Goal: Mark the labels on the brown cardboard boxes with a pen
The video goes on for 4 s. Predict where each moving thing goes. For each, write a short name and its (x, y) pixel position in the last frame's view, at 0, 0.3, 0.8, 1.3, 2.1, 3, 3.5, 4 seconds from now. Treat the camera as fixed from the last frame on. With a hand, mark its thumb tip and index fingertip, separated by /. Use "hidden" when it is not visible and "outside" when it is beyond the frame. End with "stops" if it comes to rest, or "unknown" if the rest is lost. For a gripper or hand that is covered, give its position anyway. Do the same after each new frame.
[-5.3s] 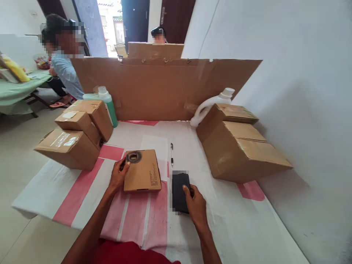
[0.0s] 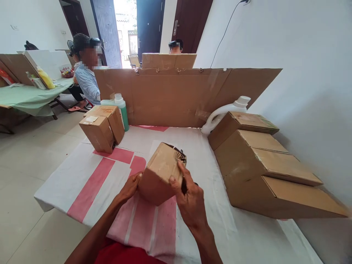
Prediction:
black and clear pen: (181, 161) (181, 161) (181, 161) (182, 159) (194, 173) (176, 163) (182, 155) (185, 156)
brown box with torn corner: (161, 174) (157, 186) (152, 204) (149, 204) (151, 199) (151, 199) (152, 202) (148, 202)
left hand: (145, 175)/(148, 176) (131, 158)/(141, 156) (158, 182)/(158, 171) (155, 177)/(154, 168) (165, 198)/(157, 170) (166, 195)/(156, 170) (164, 196)/(155, 171) (160, 193)/(153, 169)
right hand: (171, 178)/(176, 162) (163, 206)/(169, 181) (175, 191)/(174, 180) (180, 167)/(184, 172) (172, 173)/(169, 174) (172, 184)/(171, 189) (176, 165)/(177, 169) (184, 197)/(198, 197)

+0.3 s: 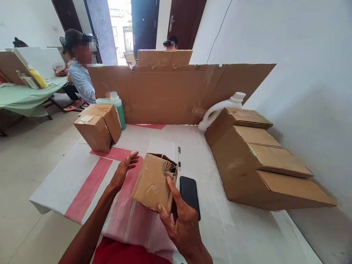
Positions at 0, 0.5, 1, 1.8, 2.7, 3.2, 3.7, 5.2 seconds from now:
black smartphone: (190, 195) (190, 195) (190, 195) (190, 195) (190, 195) (190, 195) (187, 193) (167, 205)
black and clear pen: (179, 158) (179, 158) (180, 155) (191, 170) (170, 162) (179, 152) stops
brown box with torn corner: (155, 183) (150, 202) (147, 202) (149, 197) (149, 197) (150, 200) (146, 200) (137, 202)
left hand: (129, 156)/(139, 154) (156, 180)/(156, 169) (152, 175)/(152, 166) (163, 195)/(155, 167) (164, 193)/(154, 168) (162, 193)/(153, 168) (158, 190)/(151, 167) (144, 182)/(156, 175)
right hand: (161, 203)/(167, 178) (173, 188)/(171, 177) (178, 164)/(182, 169) (169, 170)/(167, 172) (170, 181)/(169, 186) (173, 162)/(174, 165) (183, 193)/(196, 192) (182, 198)/(147, 210)

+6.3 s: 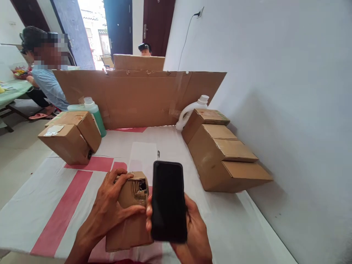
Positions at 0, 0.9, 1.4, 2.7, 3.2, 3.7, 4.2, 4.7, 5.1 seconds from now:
black smartphone: (168, 202) (173, 192) stops
brown box with torn corner: (129, 213) (126, 189) (136, 197) (335, 263) (287, 216) hidden hidden hidden hidden
narrow brown box with white label: (64, 143) (64, 143) (64, 143) (64, 143) (64, 143) (64, 143) (79, 150) (118, 173) (113, 173)
left hand: (138, 201)/(134, 178) (134, 170)/(133, 157) (116, 187)/(124, 184) outside/(214, 212) (251, 252)/(227, 200) (70, 158)/(51, 160) unknown
right hand: (180, 190)/(156, 193) (178, 190)/(183, 188) (139, 222)/(141, 196) unknown

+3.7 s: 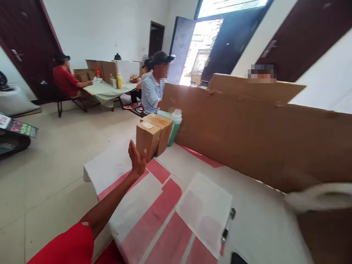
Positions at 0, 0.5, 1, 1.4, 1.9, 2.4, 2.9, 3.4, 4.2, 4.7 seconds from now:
narrow brown box with white label: (147, 139) (159, 151) (185, 201) (178, 195) (165, 192) (173, 203) (188, 207) (177, 200) (185, 222) (175, 212)

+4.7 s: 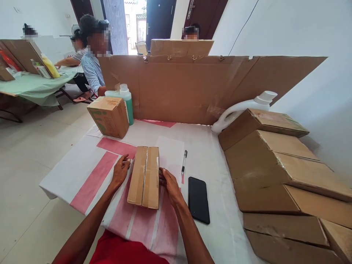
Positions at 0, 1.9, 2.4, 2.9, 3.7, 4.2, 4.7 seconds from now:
black smartphone: (199, 199) (199, 199) (199, 199) (198, 195) (193, 198) (174, 192) (181, 191)
black and clear pen: (184, 162) (172, 153) (187, 154) (193, 151) stops
narrow brown box with white label: (145, 177) (157, 207) (155, 202) (155, 199) (161, 192) (160, 208) (159, 228)
left hand: (131, 158)/(130, 155) (156, 179)/(152, 161) (154, 177)/(151, 161) (154, 175)/(151, 160) (165, 172)/(161, 152) unknown
right hand: (163, 168)/(155, 171) (161, 164)/(161, 167) (179, 159)/(182, 162) (195, 199)/(207, 203) (205, 187)/(170, 184) (185, 182)/(160, 180) (187, 184)/(165, 176)

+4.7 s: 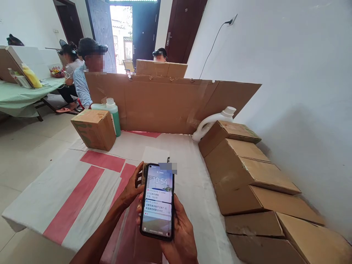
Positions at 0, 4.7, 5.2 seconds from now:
black smartphone: (158, 200) (180, 194) (180, 194)
brown box with green print: (94, 129) (95, 149) (134, 168)
left hand: (149, 184)/(144, 163) (101, 171)/(100, 161) (120, 182)/(118, 169)
right hand: (169, 193)/(149, 187) (121, 161)/(127, 151) (154, 188)/(157, 176)

